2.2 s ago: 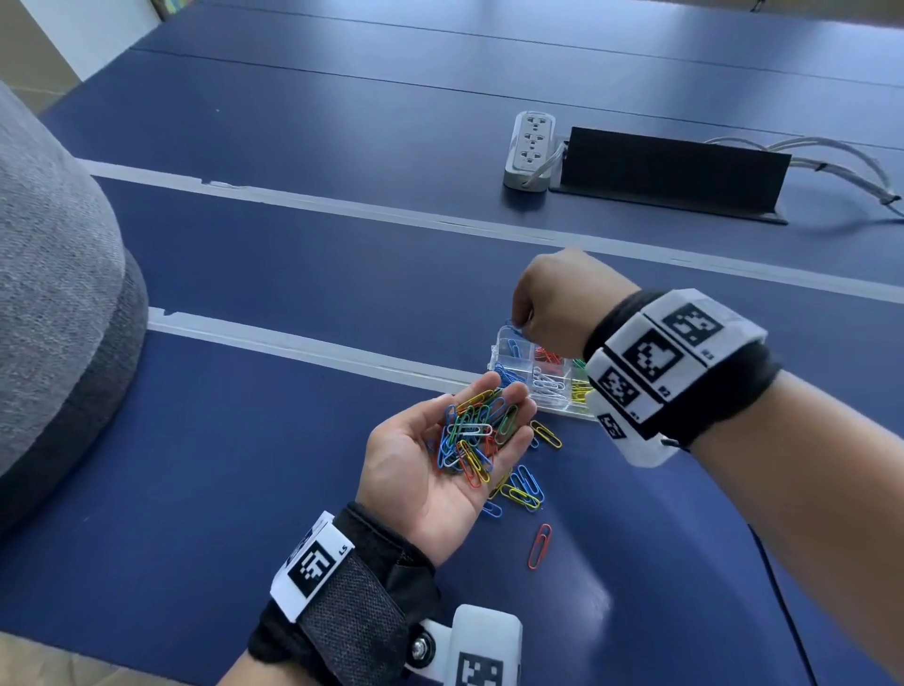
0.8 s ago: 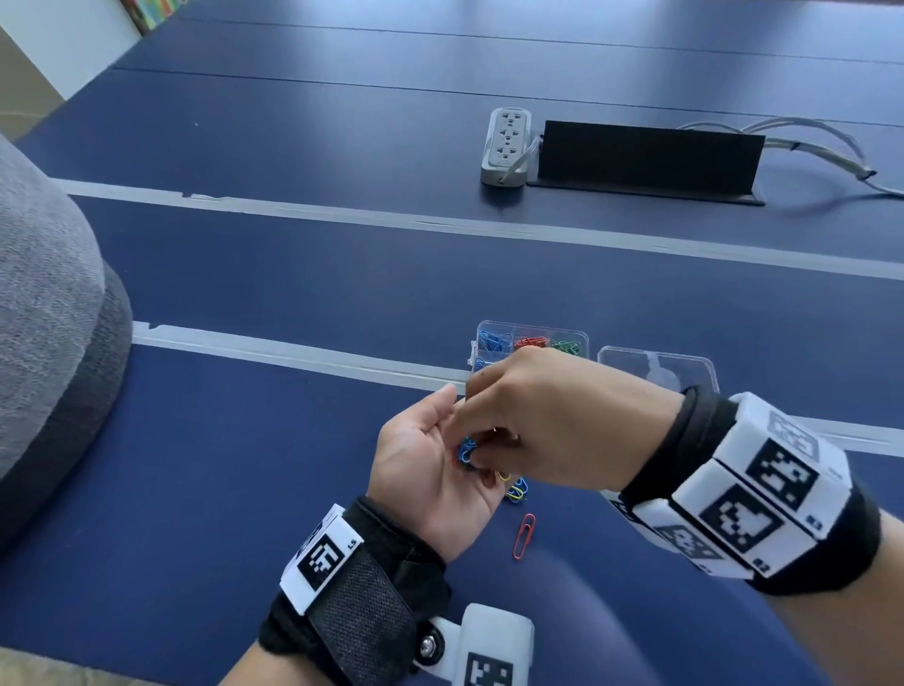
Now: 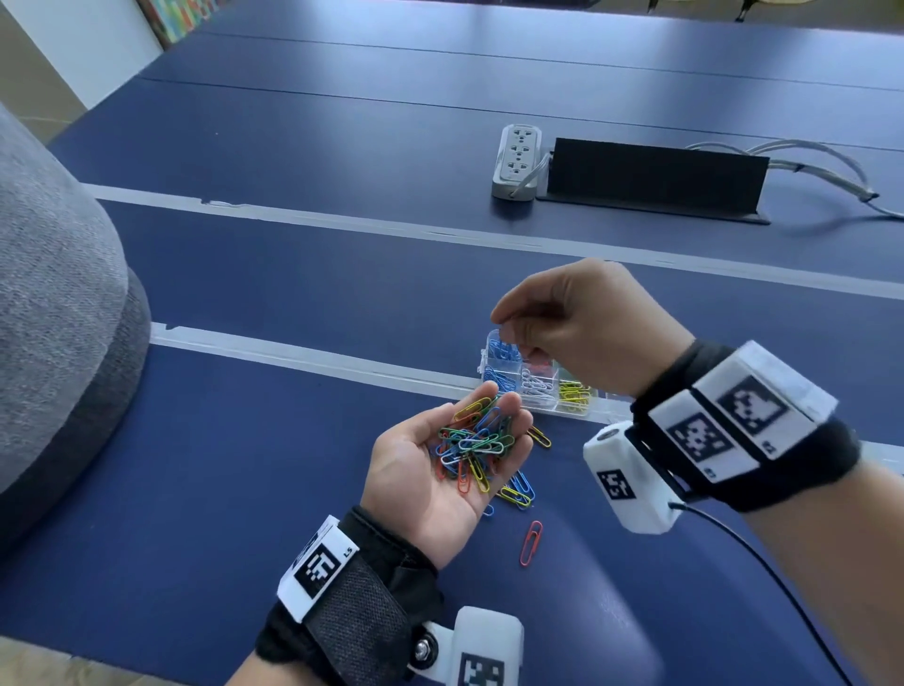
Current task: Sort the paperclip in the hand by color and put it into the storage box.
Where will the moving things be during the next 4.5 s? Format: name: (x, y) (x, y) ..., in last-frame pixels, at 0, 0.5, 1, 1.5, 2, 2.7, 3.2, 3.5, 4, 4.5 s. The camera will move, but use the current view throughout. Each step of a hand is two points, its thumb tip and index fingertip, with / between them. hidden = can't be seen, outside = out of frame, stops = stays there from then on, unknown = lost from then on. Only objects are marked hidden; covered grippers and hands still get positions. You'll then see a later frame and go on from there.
bunch of mixed-color paperclips: (472, 441) (467, 444) (472, 448) (483, 449) (488, 443) (486, 462) (488, 449) stops
left hand: (464, 406)/(507, 384) (452, 406)/(498, 390) (454, 399)/(512, 380) (469, 397)/(515, 384) (478, 397)/(525, 380) (483, 399)/(530, 385) (470, 396)/(524, 390) (472, 397)/(531, 389) (468, 399)/(512, 386) (473, 396)/(517, 388)
right hand: (510, 328)/(493, 329) (525, 344)/(501, 357) (493, 425)/(477, 414) (500, 410)/(476, 419) (511, 385)/(475, 388) (474, 424)/(474, 433) (497, 409)/(480, 416) (496, 425)/(486, 426) (502, 431)/(478, 424) (495, 424)/(481, 431)

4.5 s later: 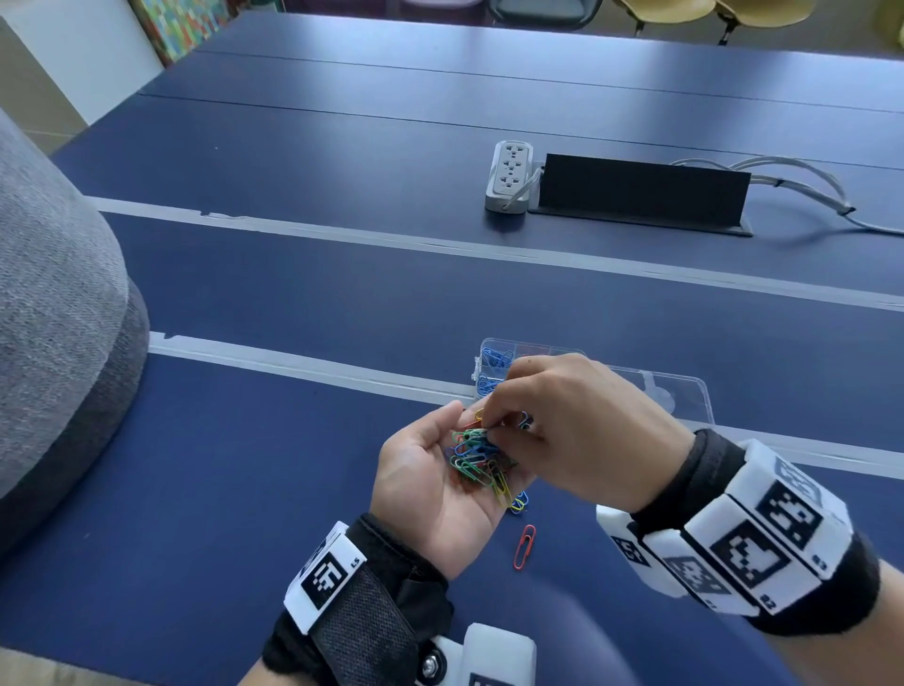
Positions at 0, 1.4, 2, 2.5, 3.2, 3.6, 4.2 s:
bunch of mixed-color paperclips: (479, 457) (485, 455) (476, 449) (477, 447) (474, 438) stops
right hand: (488, 428)/(474, 435) (487, 404)/(485, 427) (452, 443)/(440, 435) (452, 440)/(451, 430) (560, 331)/(560, 333) (575, 354)/(534, 361) (526, 380)/(504, 377)

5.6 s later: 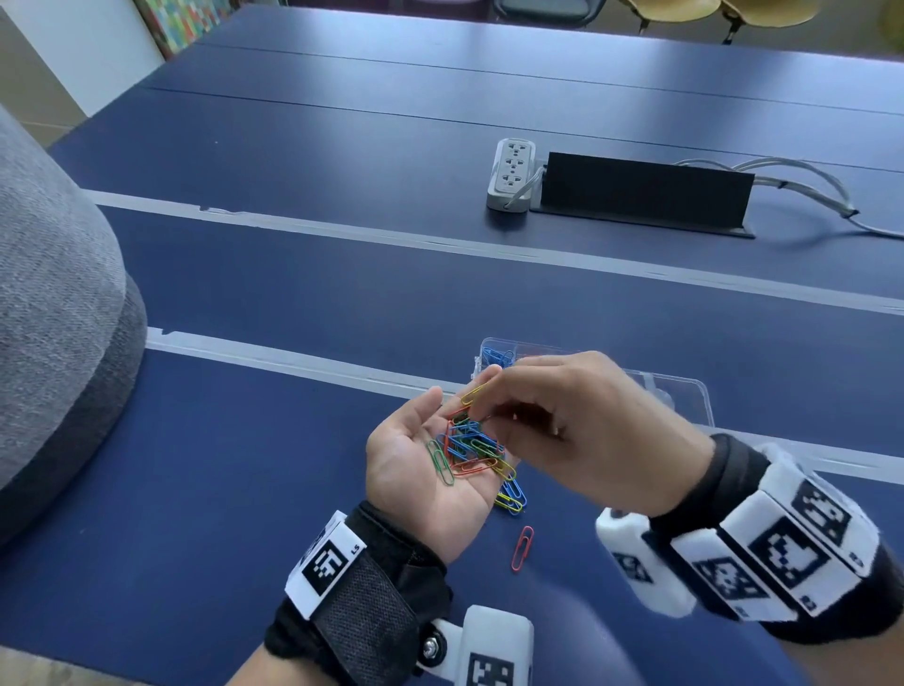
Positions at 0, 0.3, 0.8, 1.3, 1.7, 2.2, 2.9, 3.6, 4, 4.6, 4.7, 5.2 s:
bunch of mixed-color paperclips: (468, 447) (464, 429) (468, 440) (478, 439) (488, 441) (466, 436) (440, 433) (448, 432) (452, 433) (489, 445) stops
left hand: (447, 388)/(503, 377) (434, 385)/(504, 371) (443, 388)/(497, 366) (453, 387)/(512, 368) (472, 390)/(518, 381) (450, 399)/(498, 374) (426, 393)/(469, 365) (434, 393)/(479, 365) (440, 391)/(486, 366) (477, 389)/(533, 370) stops
right hand: (490, 424)/(473, 427) (439, 448)/(429, 452) (482, 408)/(448, 403) (498, 406)/(474, 403) (505, 400)/(497, 407) (564, 304)/(584, 343) (497, 469)/(476, 469) (574, 352)/(578, 357) (570, 347)/(545, 336) (489, 389)/(508, 366) (497, 390)/(513, 360) (517, 380)/(524, 344)

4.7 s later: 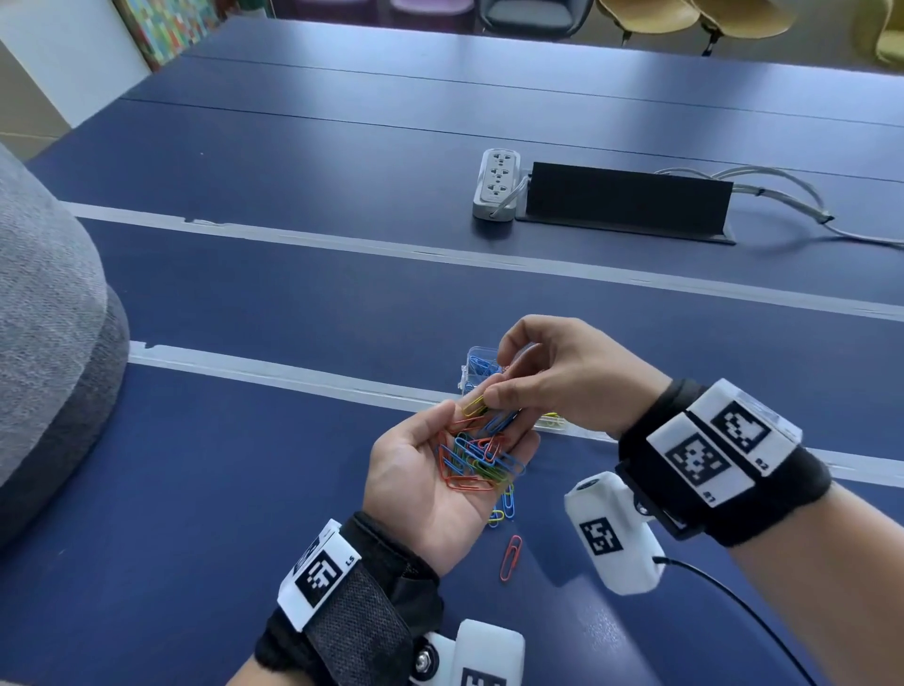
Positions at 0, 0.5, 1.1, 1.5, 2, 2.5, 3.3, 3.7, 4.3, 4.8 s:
bunch of mixed-color paperclips: (475, 454) (470, 452) (454, 443) (456, 444) (456, 449) (449, 442) (467, 449) (452, 453) stops
small bunch of green paperclips: hidden hidden hidden hidden hidden hidden hidden hidden (510, 371) (537, 369)
left hand: (462, 401)/(518, 380) (464, 400)/(513, 379) (444, 398)/(497, 372) (451, 407)/(501, 372) (447, 404)/(499, 374) (440, 414)/(496, 365) (446, 394)/(491, 380) (434, 393)/(478, 407) (444, 410)/(486, 375) (444, 410)/(493, 373)
right hand: (483, 399)/(498, 370) (502, 390)/(508, 354) (489, 468)/(473, 466) (472, 454)/(466, 454) (462, 436)/(456, 444) (455, 435)/(450, 446) (469, 398)/(454, 418) (445, 434)/(408, 431) (513, 369)/(521, 354) (576, 344)/(550, 339)

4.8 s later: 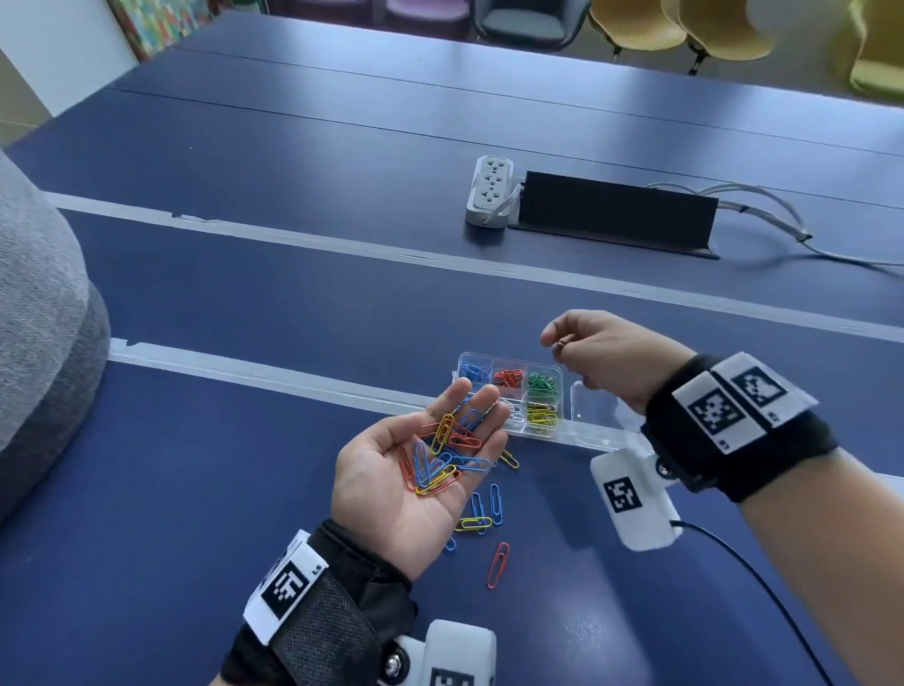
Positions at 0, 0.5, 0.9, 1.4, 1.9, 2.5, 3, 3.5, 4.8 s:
bunch of mixed-color paperclips: (442, 454) (439, 454) (444, 454) (447, 449) (448, 456) (441, 458) (430, 448) (417, 459) (432, 447)
blue paperclip: hidden hidden hidden (478, 461) (481, 469) (476, 460) (471, 454) (469, 417) hidden
left hand: (436, 415)/(485, 380) (436, 419)/(486, 383) (438, 415)/(492, 383) (437, 410)/(491, 373) (446, 414)/(498, 377) (424, 410)/(486, 384) (425, 411)/(470, 361) (418, 413)/(447, 381) (412, 400)/(470, 377)
right hand: (566, 352)/(541, 347) (539, 352)/(522, 344) (550, 352)/(536, 340) (508, 404)/(484, 384) (499, 387)/(481, 390) (477, 429)/(462, 430) (476, 462)/(462, 446) (488, 416)/(476, 415) (478, 428)/(456, 433)

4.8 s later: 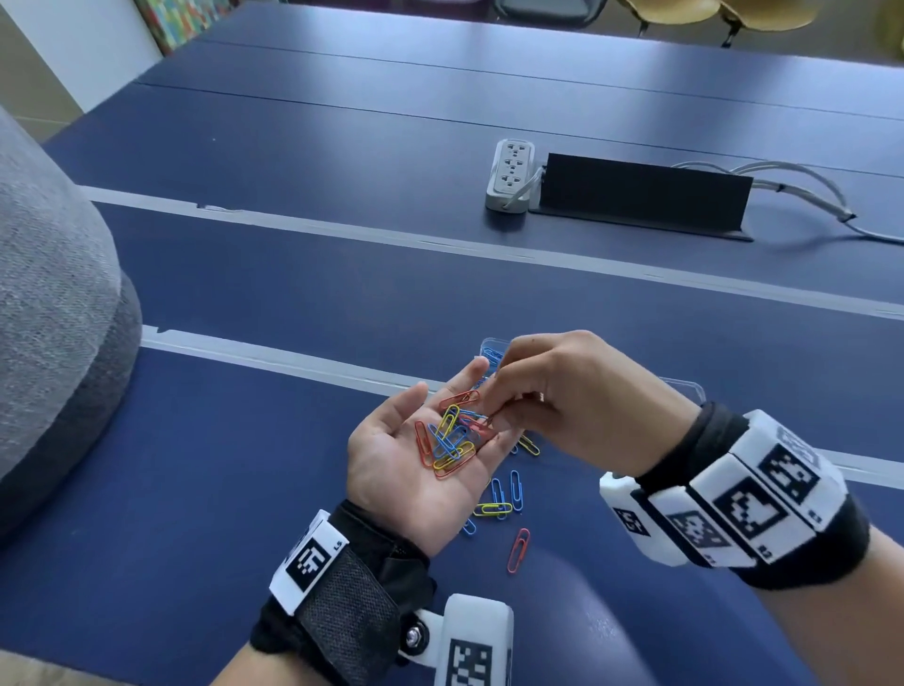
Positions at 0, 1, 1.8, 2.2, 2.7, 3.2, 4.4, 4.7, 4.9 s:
bunch of mixed-color paperclips: (452, 433) (454, 431) (457, 443) (443, 435) (454, 441) (456, 451) (461, 432) stops
small bunch of red paperclips: hidden hidden hidden hidden (440, 425) (440, 439) (454, 375) (493, 368) (505, 374)
left hand: (432, 385)/(490, 363) (438, 383)/(495, 360) (426, 379)/(502, 371) (433, 386)/(493, 372) (430, 383)/(487, 382) (436, 387)/(486, 407) (436, 381)/(483, 372) (438, 377)/(490, 365) (441, 376)/(491, 369)
right hand: (499, 414)/(477, 418) (498, 382)/(486, 375) (479, 412)/(462, 419) (472, 459)/(476, 466) (461, 414)/(450, 425) (448, 434)/(438, 441) (447, 405)/(446, 401) (485, 352)/(471, 362) (494, 341)/(498, 366)

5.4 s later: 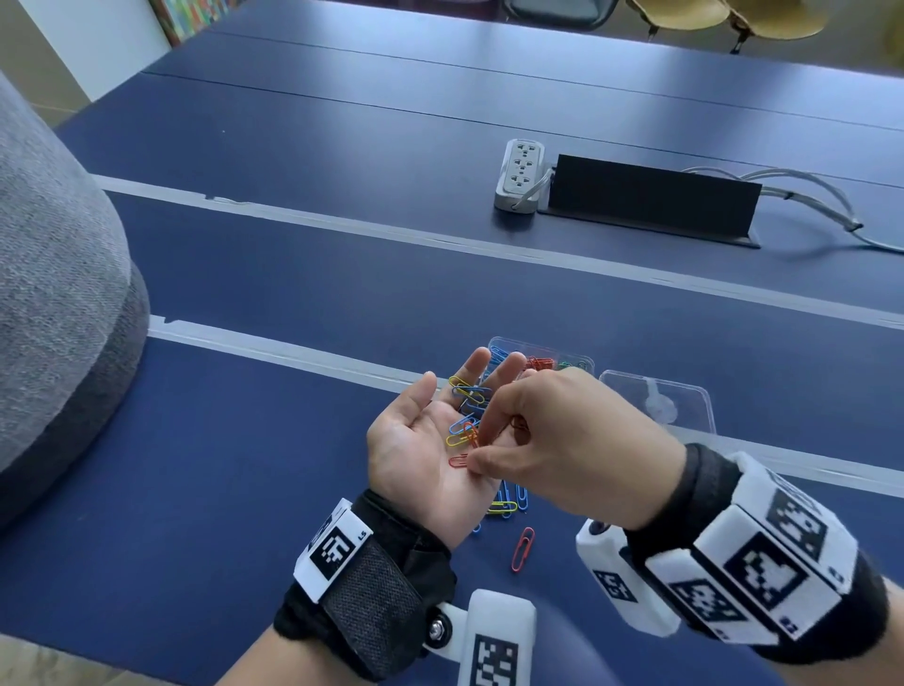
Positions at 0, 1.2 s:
right hand: (457, 447)/(473, 444) (569, 343)/(536, 349)

